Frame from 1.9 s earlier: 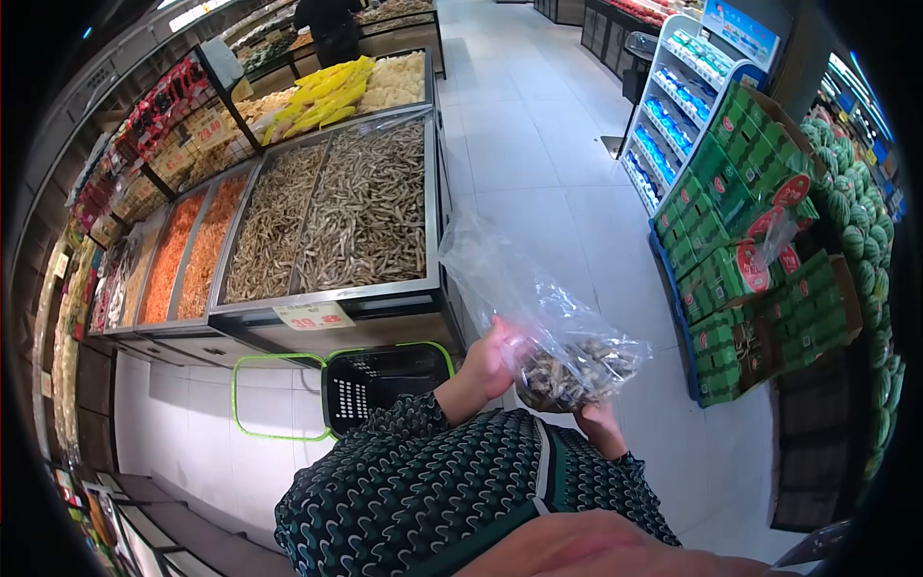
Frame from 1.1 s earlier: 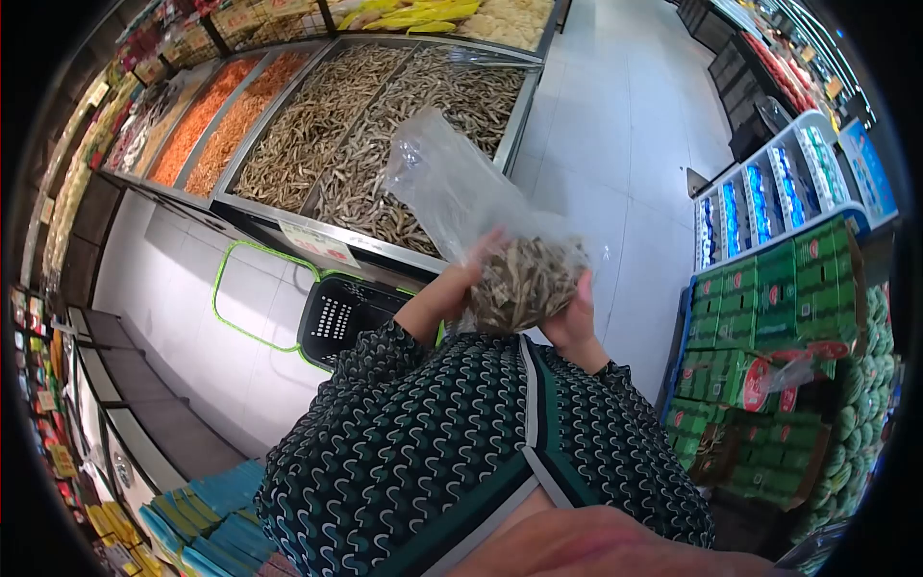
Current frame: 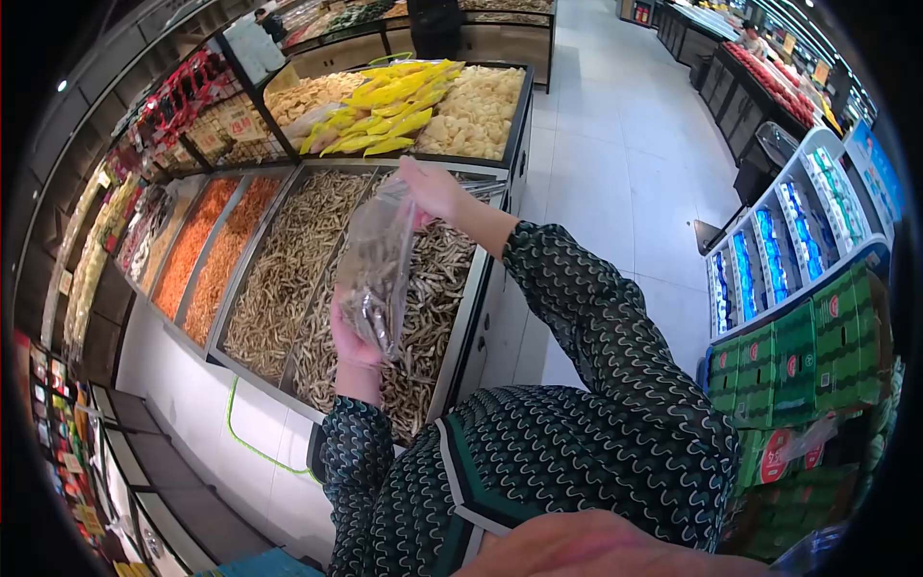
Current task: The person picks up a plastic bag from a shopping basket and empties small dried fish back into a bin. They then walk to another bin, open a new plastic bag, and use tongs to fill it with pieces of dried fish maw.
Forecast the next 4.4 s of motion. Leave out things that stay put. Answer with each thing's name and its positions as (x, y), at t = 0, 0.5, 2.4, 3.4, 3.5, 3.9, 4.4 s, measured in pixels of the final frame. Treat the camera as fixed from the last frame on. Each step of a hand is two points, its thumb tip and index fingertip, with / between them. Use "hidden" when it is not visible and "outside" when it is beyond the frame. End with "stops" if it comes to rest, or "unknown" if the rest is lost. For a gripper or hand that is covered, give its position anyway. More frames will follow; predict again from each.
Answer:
clear plastic bag: (378, 267) (370, 259) (300, 291) (296, 372) (303, 396) (289, 397) (332, 382)
left hand: (339, 285)/(370, 267) (330, 291)/(360, 277) (189, 301)/(196, 287) (224, 437)/(226, 417) (210, 443)/(216, 414) (177, 425)/(192, 415) (218, 423)/(239, 423)
right hand: (404, 162)/(396, 192) (369, 142)/(361, 176) (301, 85)/(287, 124) (329, 312)/(327, 232) (341, 343)/(319, 303) (321, 310)/(326, 317) (411, 333)/(408, 320)

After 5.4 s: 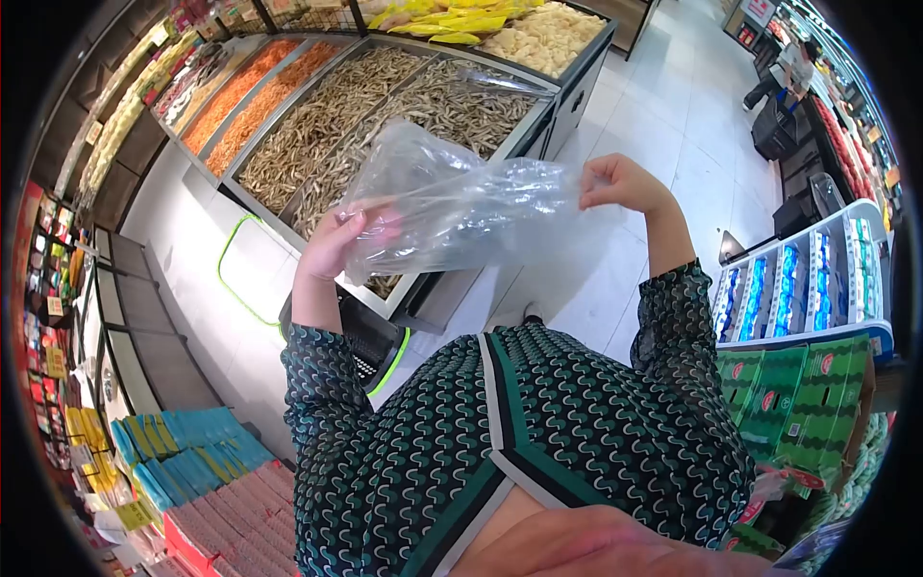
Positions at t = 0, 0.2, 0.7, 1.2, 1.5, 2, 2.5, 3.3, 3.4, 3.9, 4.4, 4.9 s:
clear plastic bag: (461, 205) (470, 200) (554, 154) (576, 121) (588, 121) (553, 66) (497, 21) (496, 21) (491, 23) (484, 37) (451, 46) (435, 55)
left hand: (361, 215)/(389, 201) (350, 200)/(383, 188) (454, 116)/(481, 120) (490, 130)/(508, 120) (532, 87)/(546, 91) (510, 65)/(513, 49) (461, 53)/(464, 31) (476, 24)/(472, 21) (474, 17)/(471, 15) (465, 31)/(459, 31) (458, 45)/(422, 44) (432, 61)/(418, 58)
right hand: (586, 201)/(592, 195) (597, 208)/(601, 201) (685, 150)/(673, 141) (641, 155)/(618, 144) (629, 127)/(621, 127) (614, 88)/(613, 68) (568, 51)/(561, 38) outside outside (494, 35)/(470, 35) (456, 46)/(449, 46) (440, 42)/(436, 50)

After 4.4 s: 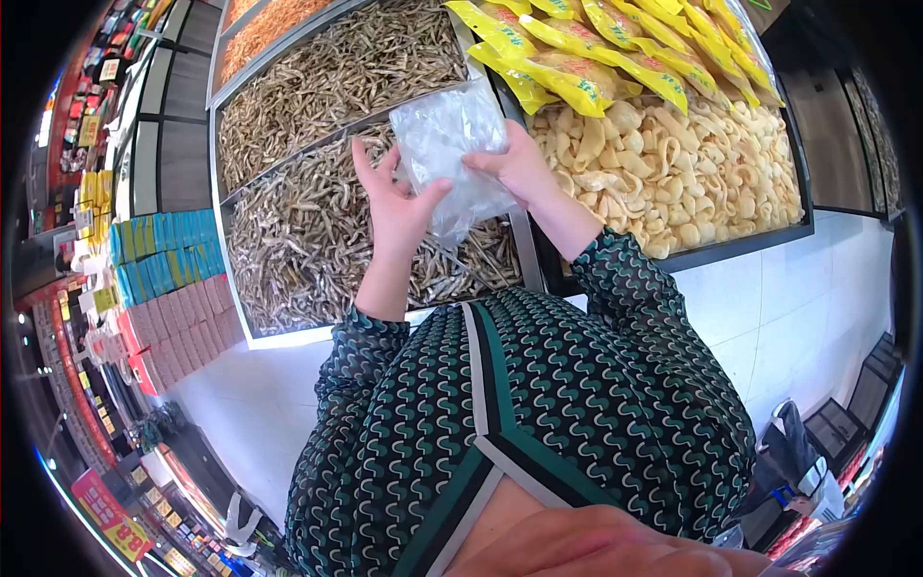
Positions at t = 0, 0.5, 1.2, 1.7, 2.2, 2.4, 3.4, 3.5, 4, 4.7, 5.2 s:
clear plastic bag: (451, 156) (450, 127) (478, 79) (476, 84) (466, 85) (452, 131) hidden hidden hidden hidden hidden
left hand: (442, 181)/(388, 139) (427, 145)/(421, 115) (487, 96)/(470, 77) (450, 156)/(429, 127) (377, 292)/(361, 269) (354, 333)/(341, 309) (281, 430)/(275, 423) (278, 430)/(273, 423) (238, 410)/(232, 405) (200, 378)/(195, 369) (186, 369)/(183, 362)
right hand: (467, 154)/(474, 131) (500, 86)/(503, 81) (491, 106)/(506, 81) (465, 108)/(506, 71) (457, 115)/(474, 80) (452, 156)/(469, 111) (204, 510)/(191, 522) (204, 503)/(191, 512) (150, 426)/(128, 426) (108, 400)/(88, 384) (189, 309)/(191, 289)

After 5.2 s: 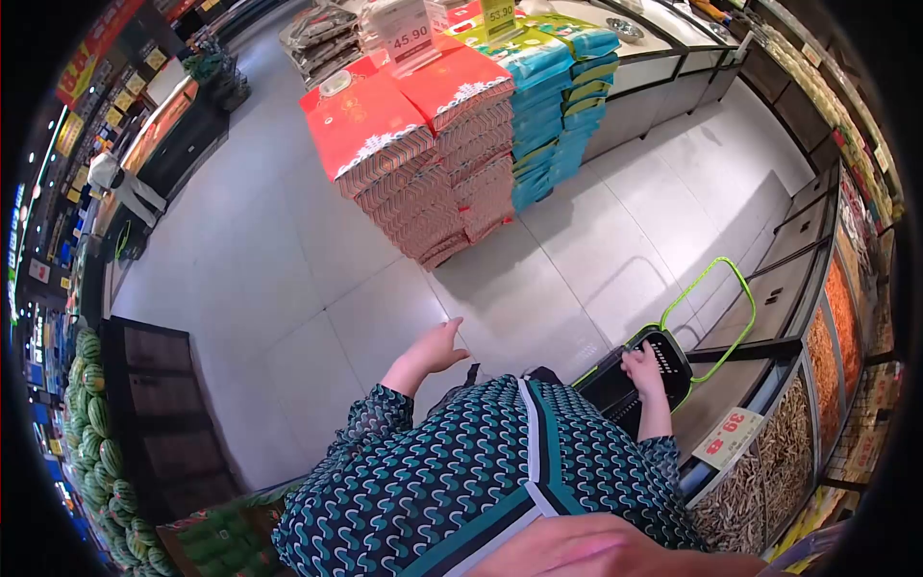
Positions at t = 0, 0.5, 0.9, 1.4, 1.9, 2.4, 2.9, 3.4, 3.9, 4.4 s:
black shopping basket with green handle: (635, 382) (635, 382) (635, 382) (635, 382) (635, 382) (663, 413) (665, 405) (655, 405) (650, 408) (641, 422)
left hand: (466, 353)/(458, 318) (565, 261)/(564, 235) (630, 219)/(629, 202) (654, 151)/(656, 142) (707, 167)/(708, 164) (738, 183)/(737, 181) (742, 171)/(741, 172) (766, 188)/(771, 197) (771, 226)/(775, 244) (746, 278)/(751, 298)
right hand: (624, 355)/(645, 340) (633, 380)/(639, 384) (684, 303)/(686, 314) (695, 293)/(698, 315) (730, 271)/(725, 299) (731, 274)/(724, 301) (728, 273)/(722, 272) (715, 269)/(704, 267) (713, 268)/(698, 268) (697, 262)/(681, 262)

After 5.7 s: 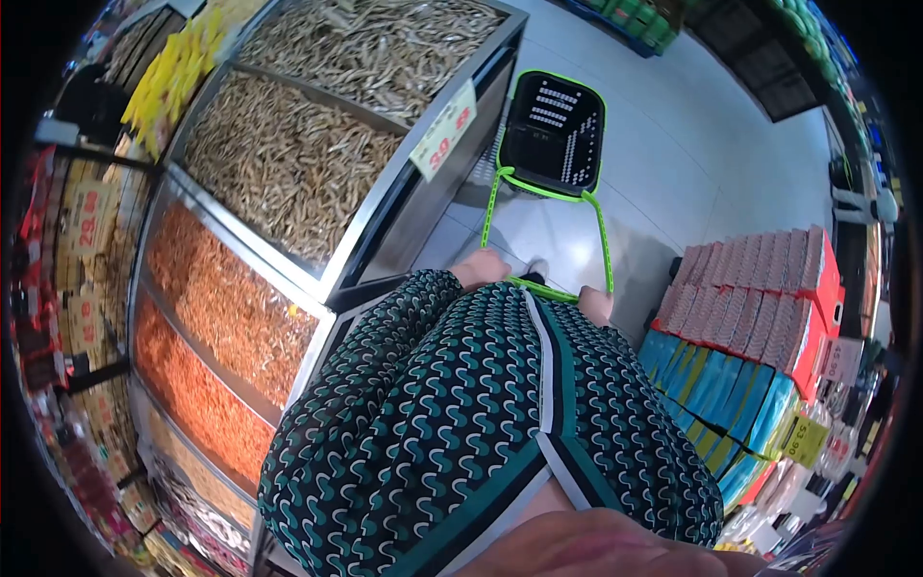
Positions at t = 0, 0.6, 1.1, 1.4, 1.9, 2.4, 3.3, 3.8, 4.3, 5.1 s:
black shopping basket with green handle: (551, 136) (603, 83) (594, 58) (579, 42) (540, 16) (498, 3) outside outside outside outside
left hand: (504, 283)/(498, 275) (599, 216)/(591, 214) (627, 159)/(621, 160) (629, 115)/(619, 121) (605, 76)/(594, 82) (592, 47)/(581, 55) (542, 11)/(536, 15) (536, 15)/(526, 14) (617, 96)/(621, 111) (639, 146)/(642, 159)
right hand: (578, 300)/(582, 298) (667, 214)/(663, 207) (686, 156)/(680, 151) (678, 122)/(671, 114) (651, 77)/(640, 71) (617, 38)/(609, 37) (575, 3)/(569, 6) (556, 3)/(554, 1) (559, 36)/(556, 36) (557, 29)/(557, 32)

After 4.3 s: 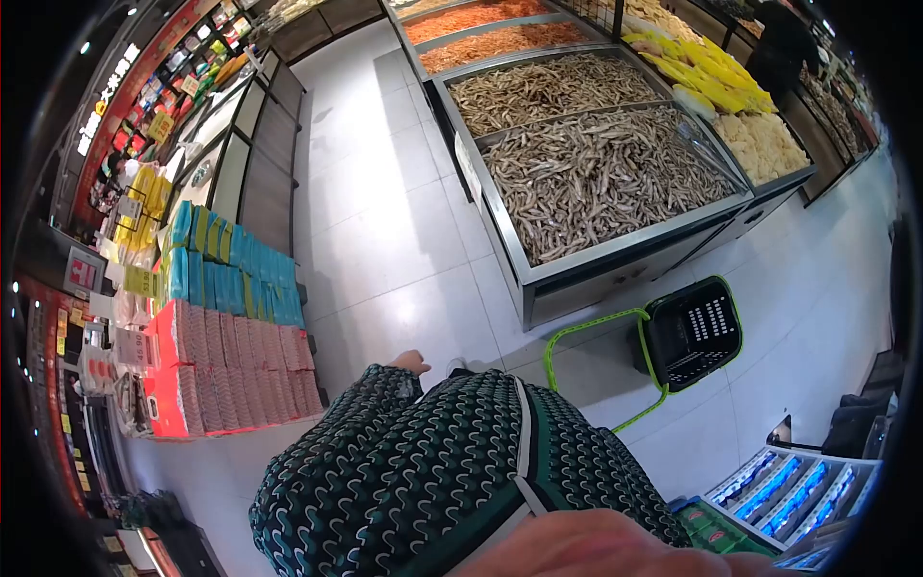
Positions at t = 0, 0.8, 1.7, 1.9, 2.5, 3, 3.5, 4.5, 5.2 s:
black shopping basket with green handle: (691, 335) (662, 336) (683, 342) (687, 343) (704, 339) (711, 324) (716, 306) (748, 290) (780, 287)
left hand: (432, 369)/(422, 365) (389, 353)/(382, 353) (432, 366)/(424, 365) (456, 364)/(448, 362) (503, 374)/(497, 366) (511, 347)/(499, 341) (521, 328)/(511, 323) (552, 325)/(545, 321) (601, 328)/(595, 326)
right hand: (568, 432)/(574, 433) (567, 420)/(568, 424) (577, 428)/(583, 434) (585, 429)/(591, 435) (605, 430)/(610, 434) (622, 419)/(625, 423) (632, 414)/(634, 419) (662, 387)/(662, 390) (718, 382)/(718, 389)

